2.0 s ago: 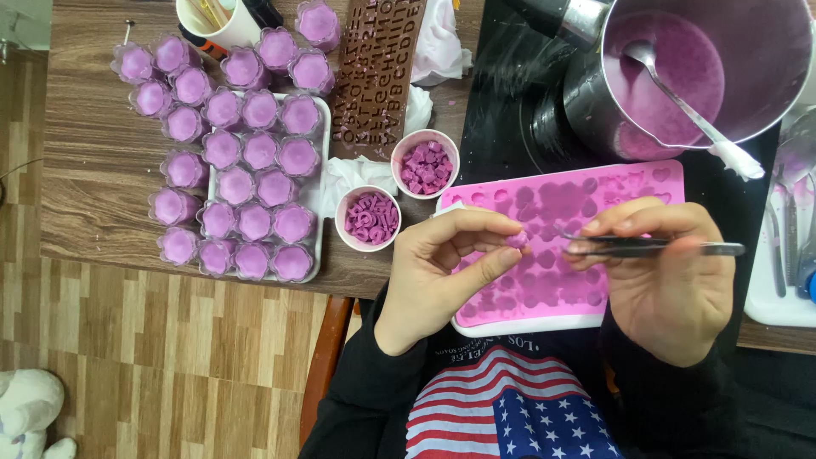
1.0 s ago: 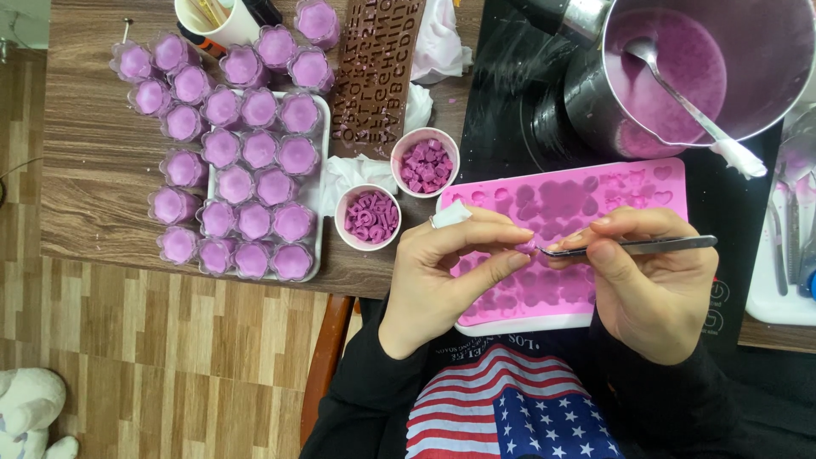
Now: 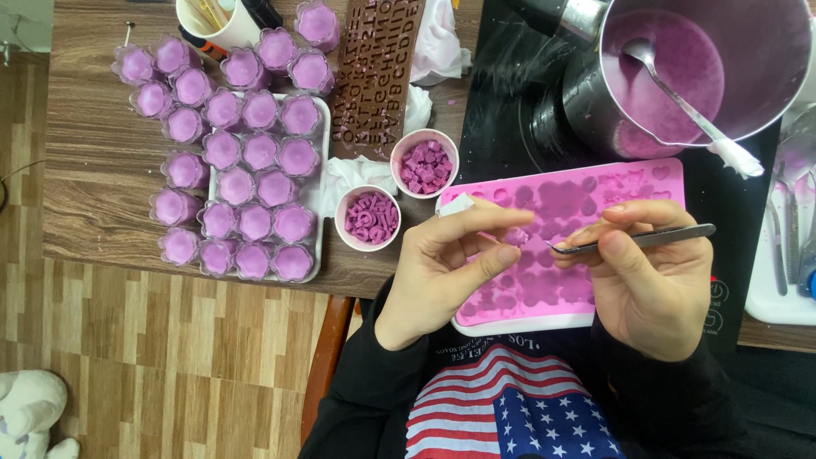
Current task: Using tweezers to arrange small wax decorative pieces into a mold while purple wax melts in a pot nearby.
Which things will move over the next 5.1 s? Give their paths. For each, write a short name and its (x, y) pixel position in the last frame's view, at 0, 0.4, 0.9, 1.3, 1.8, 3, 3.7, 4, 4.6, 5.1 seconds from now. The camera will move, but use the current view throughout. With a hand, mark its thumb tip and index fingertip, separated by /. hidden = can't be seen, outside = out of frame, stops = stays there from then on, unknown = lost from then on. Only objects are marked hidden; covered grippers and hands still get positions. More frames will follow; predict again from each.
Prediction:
curved metal tweezers: (635, 241) (625, 246) (624, 250) (628, 253) (626, 251) (605, 232) (617, 226) (605, 223) (584, 237) (619, 233)
small purple wax piece: (516, 237) (524, 253) (525, 254) (504, 231) hidden hidden hidden hidden hidden hidden
left hand: (517, 261)/(524, 218) (522, 276)/(529, 235) (523, 275)/(531, 240) (505, 249)/(508, 219) (413, 169)/(411, 141) (497, 198)/(497, 187) (506, 232)/(508, 194) (500, 228)/(494, 178) (501, 200)/(500, 187) (508, 205)/(509, 194)
right hand: (613, 237)/(612, 221) (602, 244)/(602, 229) (593, 250)/(595, 235) (586, 252)/(594, 238) (586, 246)/(588, 237) (567, 235)/(566, 210) (585, 225)/(589, 200) (569, 225)/(576, 198) (550, 245)/(553, 219) (591, 221)/(580, 213)

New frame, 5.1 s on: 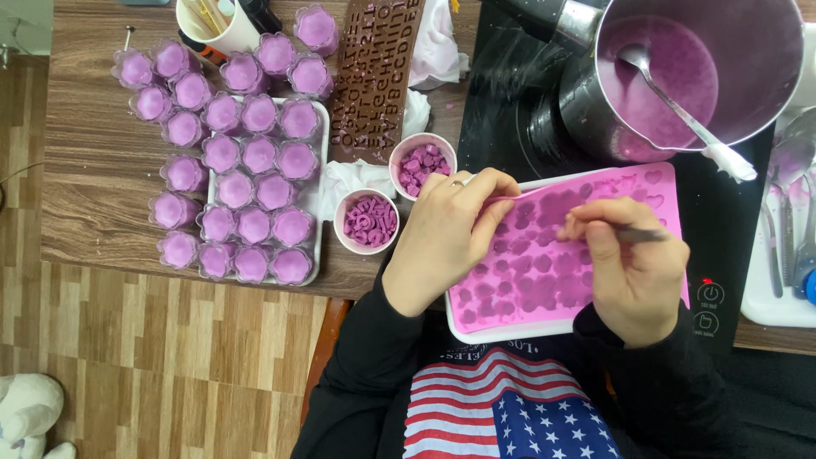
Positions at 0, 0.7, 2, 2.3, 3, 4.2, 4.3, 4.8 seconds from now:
curved metal tweezers: (618, 233) (582, 246) (570, 252) (571, 256) (572, 260) (618, 266) (618, 264) (615, 259)
small purple wax piece: (524, 208) hidden hidden hidden (528, 217) (553, 247) (548, 244) (547, 240)
left hand: (508, 206)/(509, 194) (514, 209)/(508, 181) (512, 213)/(500, 176) (513, 213)/(498, 179) (504, 210)/(493, 173) (546, 261)/(572, 224) (537, 256)/(553, 221) (538, 256)/(531, 227)
right hand: (590, 221)/(580, 213) (538, 230)/(544, 205) (550, 252)/(527, 214) (550, 249)/(529, 220) (532, 242)/(541, 220) (570, 259)/(588, 234) (572, 251)/(585, 227) (562, 246)/(573, 222)

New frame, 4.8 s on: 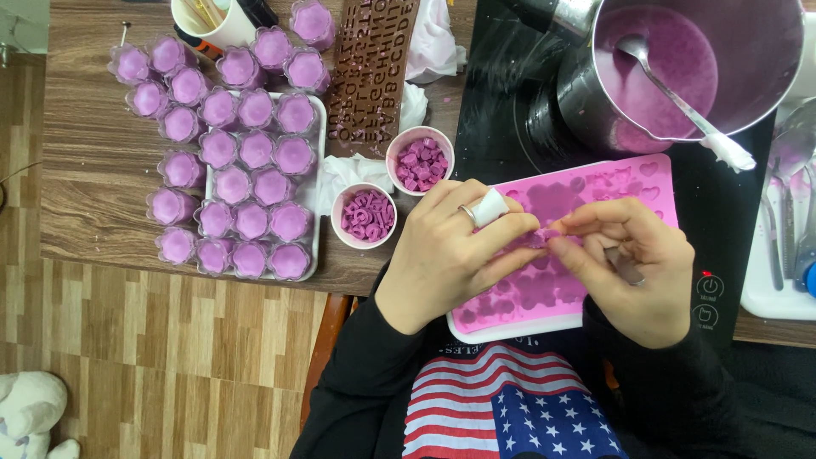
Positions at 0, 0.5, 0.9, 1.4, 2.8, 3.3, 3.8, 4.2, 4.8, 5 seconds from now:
curved metal tweezers: (613, 255) (606, 259) (609, 258) (649, 238) (619, 251) (628, 258) (626, 259) (630, 261) (623, 260) (612, 253)
small purple wax piece: (543, 237) (543, 243) (543, 254) (522, 248) (539, 250) (541, 251) (539, 256) (541, 253) (544, 259) (544, 260)
left hand: (536, 253)/(527, 224) (541, 261)/(530, 228) (538, 269)/(542, 236) (528, 264)/(514, 232) (537, 268)/(526, 235) (537, 270)/(530, 234) (532, 271)/(531, 234) (539, 274)/(527, 242) stops
right hand: (560, 243)/(570, 219) (553, 255)/(549, 240) (567, 253)/(553, 244) (688, 232)/(623, 231) (624, 243)/(615, 234) (625, 251)/(621, 232) (624, 250)/(620, 237) (625, 254)/(625, 242) (621, 250)/(618, 237) (618, 244)/(614, 236)

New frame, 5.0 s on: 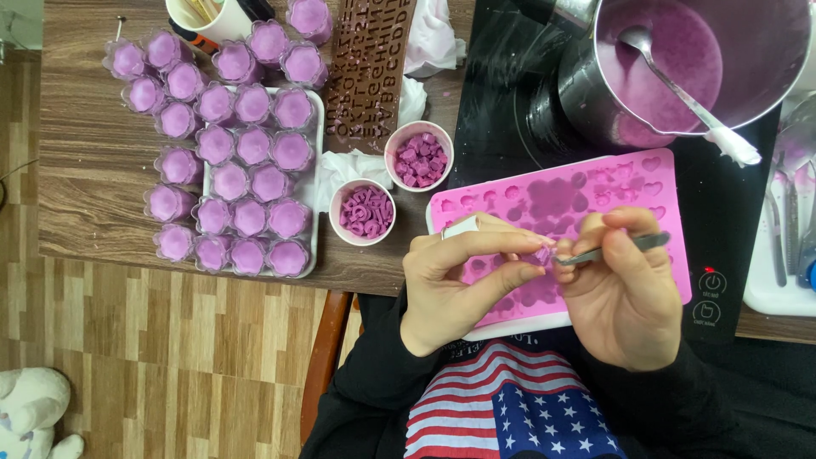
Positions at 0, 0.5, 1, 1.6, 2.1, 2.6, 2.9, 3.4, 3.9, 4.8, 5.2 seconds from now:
curved metal tweezers: (613, 250) (641, 263) (642, 268) (619, 243) (637, 258) (626, 250) (631, 248) (640, 257) (636, 259) (628, 250) (628, 242)
small purple wax piece: (543, 258) (537, 250) (537, 250) (540, 253) (537, 249) (538, 255) (531, 246) (524, 242) (529, 245) (534, 244) (535, 240)
left hand: (533, 271)/(531, 240) (530, 266)/(530, 220) (524, 264)/(530, 234) (523, 260)/(533, 234) (526, 259)/(531, 233) (524, 261)/(532, 239) (518, 258)/(526, 221) (519, 258)/(516, 224) (518, 259)/(525, 229) stops
right hand: (619, 240)/(615, 233) (635, 255)/(639, 240) (634, 258)/(642, 240) (625, 233)/(615, 226) (632, 248)/(632, 240) (625, 240)/(616, 226) (635, 239)/(626, 225) (640, 247)/(638, 239) (630, 249)/(633, 241) (629, 242)/(624, 234) (635, 234)/(623, 219)

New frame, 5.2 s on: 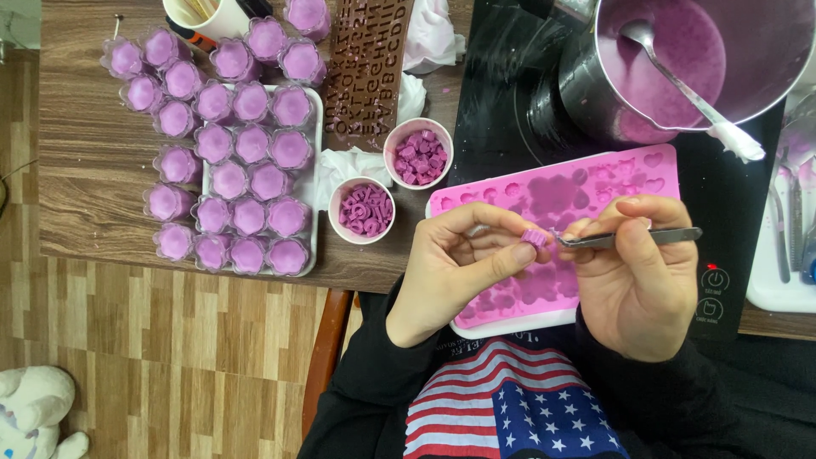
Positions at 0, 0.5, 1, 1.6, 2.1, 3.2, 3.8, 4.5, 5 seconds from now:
curved metal tweezers: (630, 238) (647, 228) (622, 228) (611, 274) (631, 268) (606, 251) (592, 236) (602, 247) (575, 237)
small purple wax piece: (535, 237) (550, 255) (545, 251) (539, 247) (561, 239) (513, 231) hidden hidden hidden
left hand: (525, 255)/(528, 229) (547, 269)/(543, 250) (542, 277)/(539, 261) (532, 260)/(532, 244) (525, 243)/(539, 220) (508, 243)/(500, 213) (406, 168)/(401, 148) (474, 213)/(466, 200) (495, 227)/(467, 180)
right hand: (637, 230)/(625, 215) (630, 215)/(629, 212) (589, 223)/(594, 199) (561, 255)/(553, 231) (564, 250)/(572, 222) (549, 256)/(548, 223) (548, 236)/(548, 213) (551, 227)/(554, 208) (527, 233)/(532, 212)

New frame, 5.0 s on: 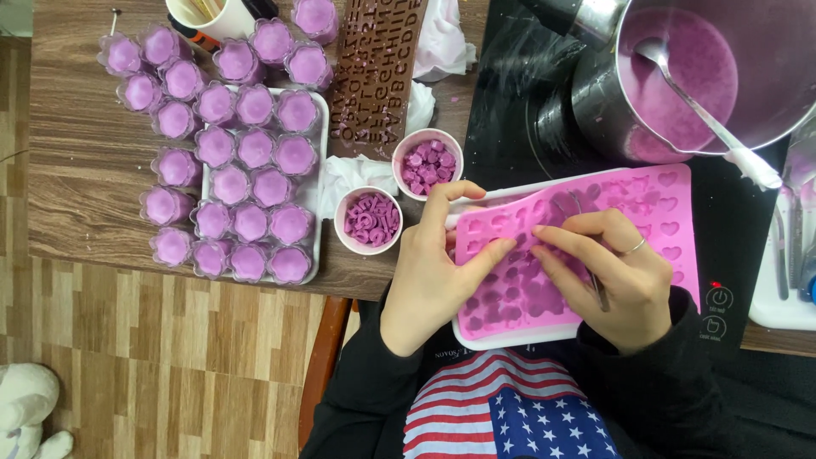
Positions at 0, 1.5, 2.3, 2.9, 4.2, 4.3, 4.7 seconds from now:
curved metal tweezers: (588, 255) (619, 285) (652, 257) (628, 256) (634, 256) (633, 256) (621, 251)
small purple wax piece: (524, 240) (562, 260) (531, 252) (532, 248) (547, 256) stops
left hand: (508, 242)/(480, 193) (550, 276)/(562, 247) (534, 270)/(533, 235) (527, 261)/(528, 230) (537, 271)/(538, 238) stops
right hand: (538, 248)/(545, 228) (564, 270)/(566, 254) (678, 252)/(619, 240) (626, 250)/(622, 241) (638, 247)/(631, 231) (637, 247)/(631, 231) (632, 243)/(626, 233)

